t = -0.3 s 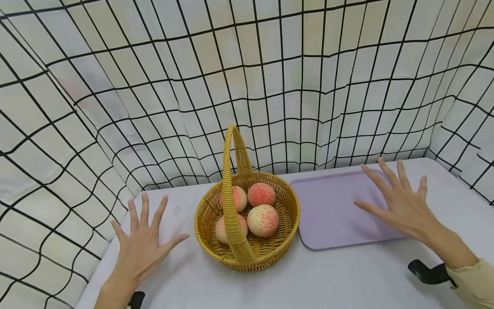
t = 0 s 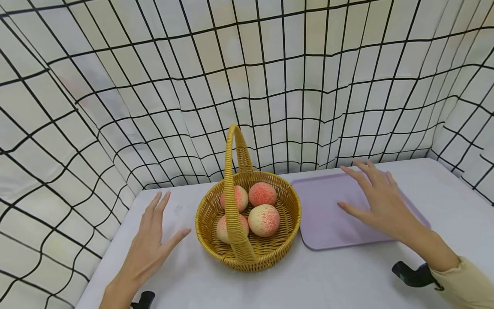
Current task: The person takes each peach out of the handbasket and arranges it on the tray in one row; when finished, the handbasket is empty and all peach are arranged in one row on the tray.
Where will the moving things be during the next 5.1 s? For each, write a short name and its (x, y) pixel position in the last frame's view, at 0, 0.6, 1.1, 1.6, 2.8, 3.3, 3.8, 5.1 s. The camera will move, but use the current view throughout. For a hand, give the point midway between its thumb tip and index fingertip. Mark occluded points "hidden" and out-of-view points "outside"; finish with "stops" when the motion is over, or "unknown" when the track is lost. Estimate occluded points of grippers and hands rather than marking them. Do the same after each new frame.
pink and cream peach: (264, 221) (264, 221) (263, 222) (262, 224) (318, 200) (314, 203) (311, 197) (310, 205)
left hand: (171, 209) (200, 212) (204, 217) stops
right hand: (329, 186) (256, 214) (247, 225) (246, 227) (302, 200) (297, 203) (294, 195) (253, 192)

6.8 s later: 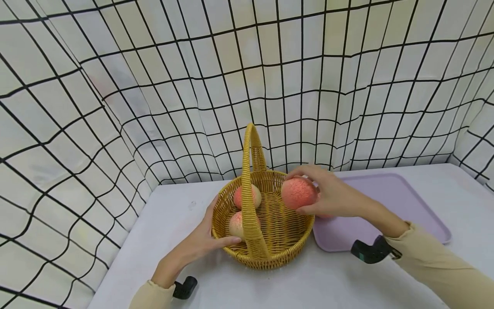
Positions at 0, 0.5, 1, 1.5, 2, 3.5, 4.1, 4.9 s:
reddish pink peach: (299, 194) (362, 175) (359, 198) (355, 198) (355, 199) hidden (356, 199) (356, 199)
pink and cream peach: (245, 226) (245, 226) (245, 226) (245, 226) (245, 226) (245, 226) (245, 225) (255, 228)
right hand: (283, 196) (345, 175) (342, 198) (337, 196) (337, 195) (300, 188) (229, 223) (234, 231)

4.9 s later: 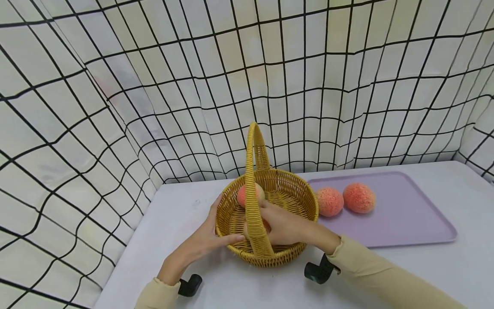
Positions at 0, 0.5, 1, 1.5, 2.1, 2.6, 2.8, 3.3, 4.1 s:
pink and cream peach: (258, 227) (276, 225) (281, 212) (368, 179) (394, 193) (392, 195) stops
right hand: (238, 229) (259, 226) (264, 213) (348, 175) (372, 186) (371, 191) (371, 195) (366, 193) (368, 192)

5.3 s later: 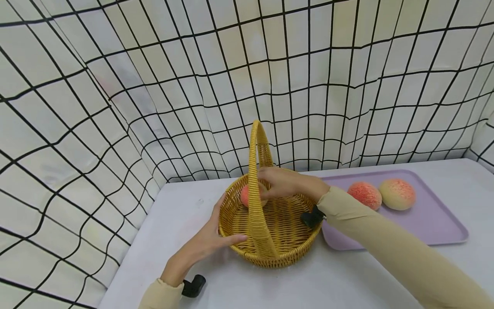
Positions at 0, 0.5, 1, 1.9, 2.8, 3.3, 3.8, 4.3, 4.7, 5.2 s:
pink and cream peach: (254, 196) (248, 204) (250, 208) (260, 212) (280, 205) (359, 178) (442, 177) (435, 194) (431, 194) (428, 190)
right hand: (243, 193) (233, 203) (232, 206) (243, 222) (264, 207) (340, 178) (421, 174) (416, 191) (413, 190) (406, 188)

